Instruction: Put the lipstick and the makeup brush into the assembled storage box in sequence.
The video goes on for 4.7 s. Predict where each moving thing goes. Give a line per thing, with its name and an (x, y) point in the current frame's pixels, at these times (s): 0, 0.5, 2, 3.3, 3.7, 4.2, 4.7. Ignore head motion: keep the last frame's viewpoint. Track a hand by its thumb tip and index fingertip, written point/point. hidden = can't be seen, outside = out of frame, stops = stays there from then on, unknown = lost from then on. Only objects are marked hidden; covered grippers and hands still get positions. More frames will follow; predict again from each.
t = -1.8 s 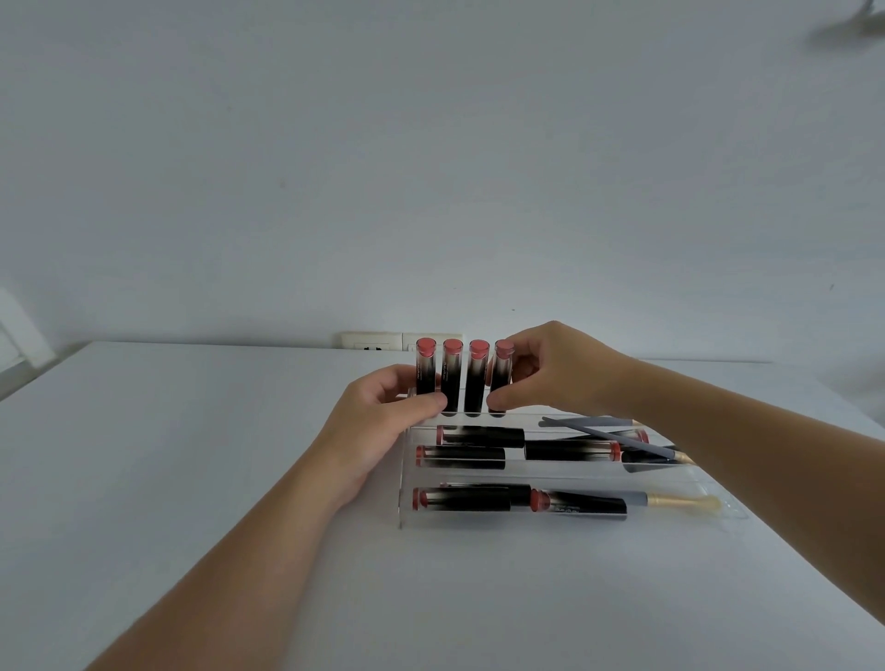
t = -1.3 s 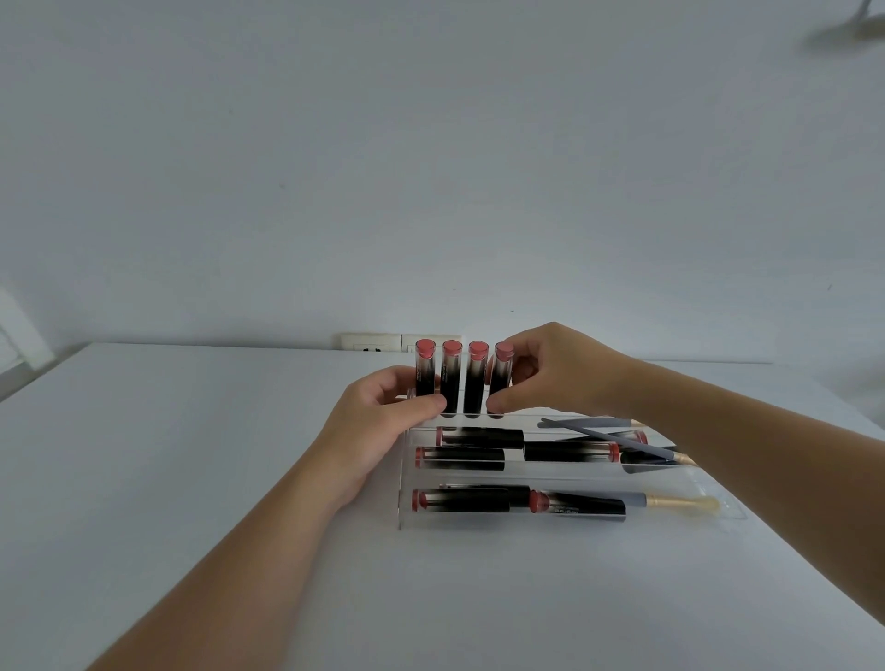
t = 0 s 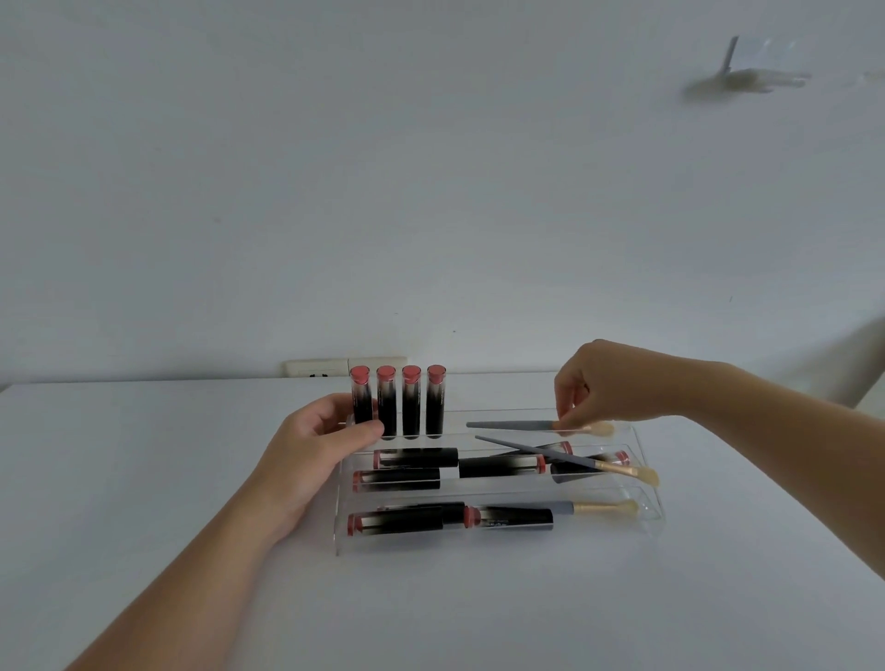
left hand: (380, 426)/(383, 399) (380, 424)/(384, 396) (366, 451)/(368, 456) (361, 453)/(378, 454) (369, 446)/(385, 443) (355, 454)/(364, 467) (354, 452)/(374, 458)
right hand: (551, 428)/(567, 426) (552, 417)/(572, 411) (433, 452)/(444, 443) (466, 444)/(481, 444) (463, 447)/(467, 442) (421, 448)/(412, 427) (409, 445)/(390, 441)

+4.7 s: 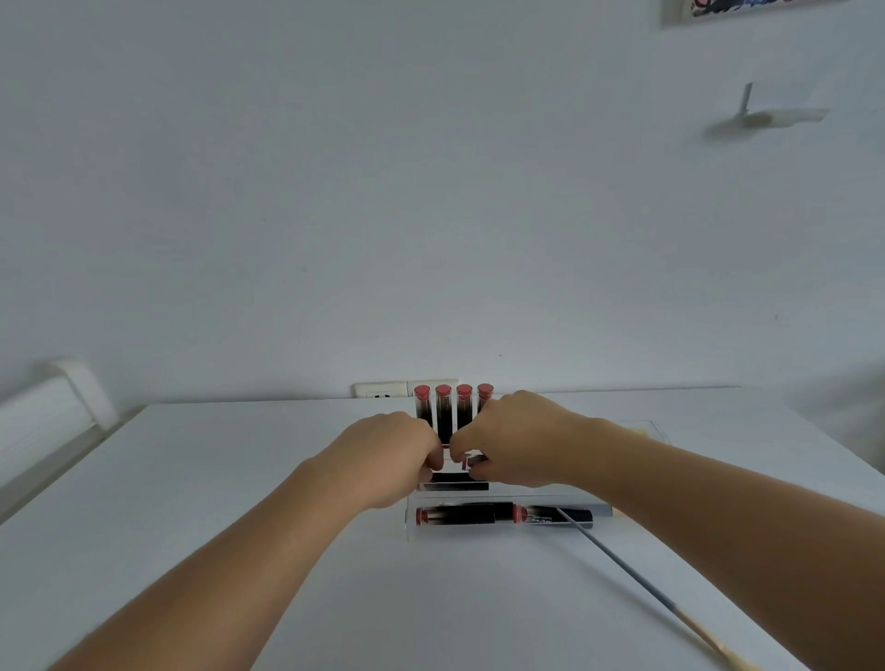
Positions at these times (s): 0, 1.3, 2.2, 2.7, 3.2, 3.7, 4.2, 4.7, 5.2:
black lipstick with pink end: (473, 461) hidden (533, 460) (535, 461) (515, 459) (497, 461) (478, 462) (471, 463) (459, 457)
black lipstick with coral end: (452, 481) (452, 481) (468, 480) (463, 453) (455, 419) (424, 421) (428, 440) (427, 447) (423, 450)
left hand: (417, 459)/(433, 466) (409, 461)/(431, 468) (475, 470)/(474, 465) (462, 445)/(465, 448) (450, 406)/(448, 401) (415, 439)/(391, 450) (440, 465)/(437, 451) (436, 467)/(430, 454) (437, 469)/(422, 458)
right hand: (463, 453)/(447, 450) (500, 445)/(489, 447) (525, 433)/(516, 432) (526, 432)/(520, 432) (514, 432)/(499, 427) (491, 440)/(484, 436) (471, 443)/(465, 436) (467, 455)/(463, 445) (457, 455)/(453, 443)

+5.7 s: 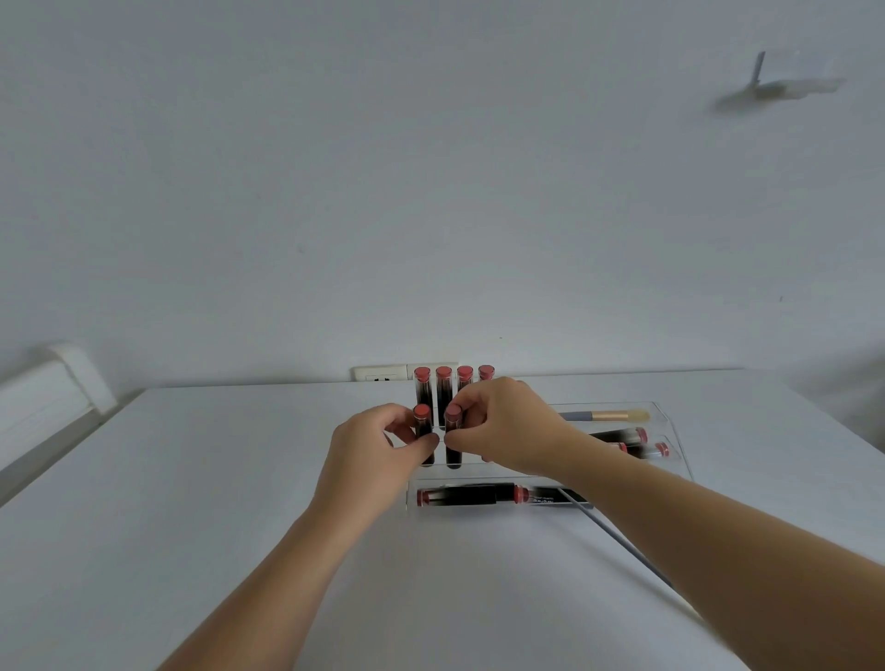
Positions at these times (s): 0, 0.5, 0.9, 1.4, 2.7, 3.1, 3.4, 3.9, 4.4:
black lipstick with coral end: (610, 447) (610, 447) (610, 447) (610, 447) (610, 447) (610, 447) (610, 447) (610, 447) (580, 457)
left hand: (432, 434)/(427, 431) (434, 436)/(425, 429) (434, 442)/(425, 430) (431, 444)/(422, 426) (436, 444)/(427, 424) (433, 444)/(426, 425) (436, 444)/(427, 424) (435, 446)/(424, 424) (441, 452)/(411, 403)
right hand: (450, 434)/(445, 421) (449, 440)/(452, 435) (447, 440)/(442, 431) (446, 439)/(447, 432) (446, 438)/(450, 429) (452, 441)/(450, 440) (451, 442)/(450, 439) (465, 432)/(461, 415) (581, 460)/(577, 443)

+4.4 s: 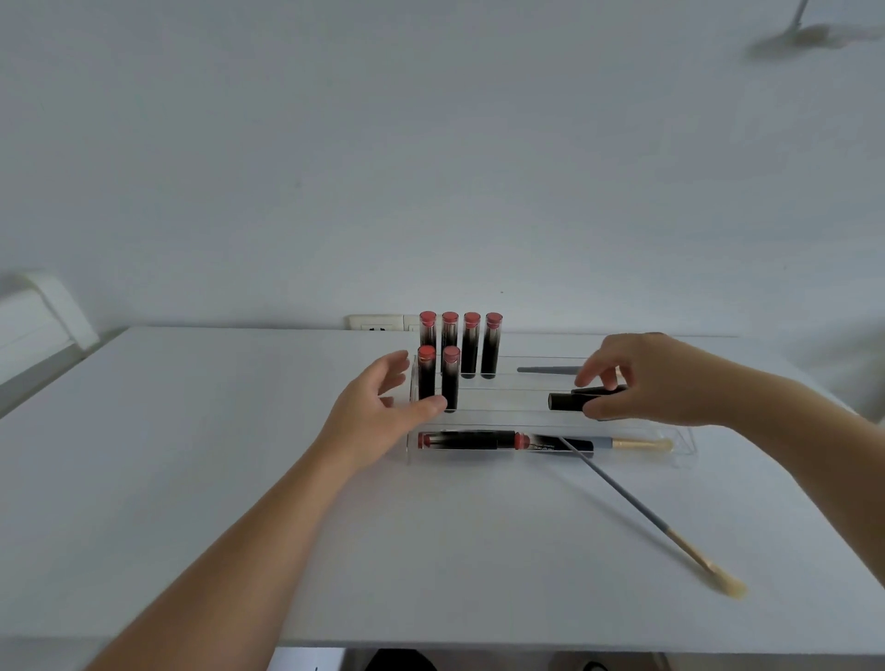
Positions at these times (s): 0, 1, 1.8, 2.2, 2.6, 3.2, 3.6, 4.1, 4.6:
black lipstick with coral end: (584, 403) (555, 364) (479, 376) stops
left hand: (439, 398)/(409, 350) (440, 409)/(414, 348) (431, 393)/(414, 362) (433, 396)/(418, 366) stops
right hand: (580, 410)/(577, 394) (546, 365)/(542, 360) (473, 385)/(486, 388) (466, 390)/(477, 394) (468, 389)/(484, 389) (468, 388)/(484, 388) (470, 392)/(485, 389) (592, 389)/(595, 381) (600, 397)/(610, 391)

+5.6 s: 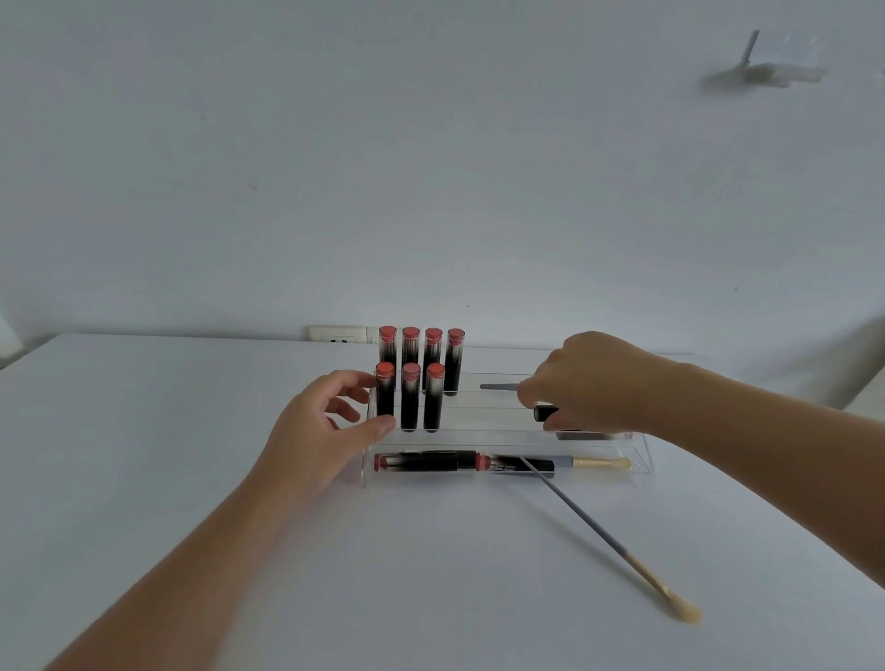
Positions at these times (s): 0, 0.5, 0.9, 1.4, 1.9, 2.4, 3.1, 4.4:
black lipstick with pink end: (550, 414) (570, 396) (548, 396) (551, 417) (538, 406) (470, 389) (458, 398) (455, 398)
right hand: (538, 418)/(535, 400) (550, 390)/(558, 381) (558, 384)/(559, 378) (571, 425)/(556, 420) (557, 416)/(545, 407) (467, 410)/(474, 404) (456, 416)/(467, 424) (566, 486)/(595, 482)

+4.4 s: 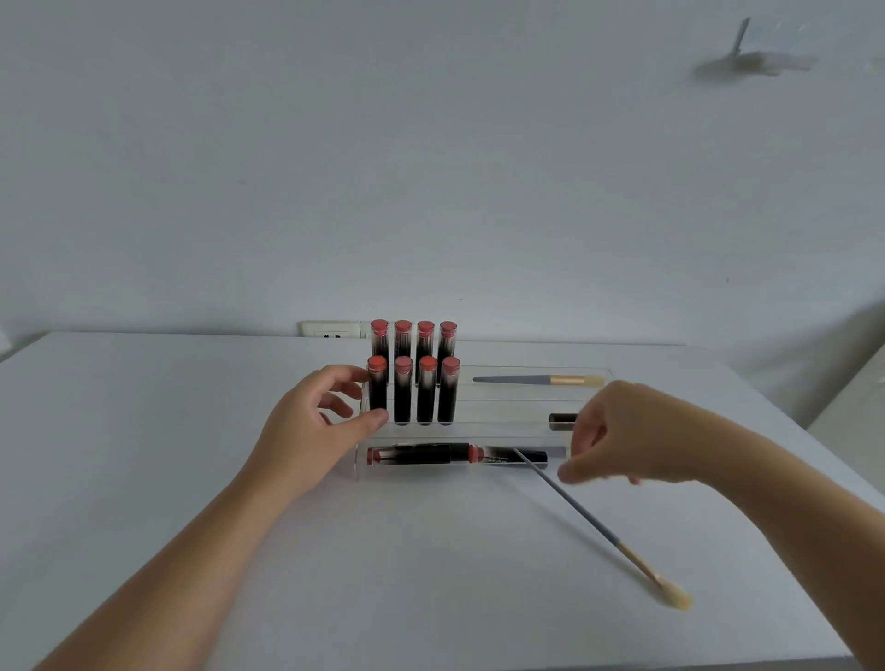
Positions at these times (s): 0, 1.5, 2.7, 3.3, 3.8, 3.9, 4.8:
grey-handled makeup brush: (602, 528) (539, 414) (547, 420) stops
black lipstick with pink end: (566, 422) (566, 422) (603, 386) (584, 413) (589, 411) (589, 407) (534, 423)
left hand: (383, 412)/(371, 384) (382, 412)/(369, 383) (382, 413)/(371, 380) (382, 413)/(373, 380) (373, 406)/(349, 398) (385, 426)/(365, 422) (399, 457)/(405, 439)
right hand: (558, 476)/(587, 472) (547, 403)/(551, 410) (574, 375)/(574, 366) (586, 417)/(587, 400) (593, 419)/(569, 414) (586, 418)/(567, 411) (495, 435)/(497, 419)

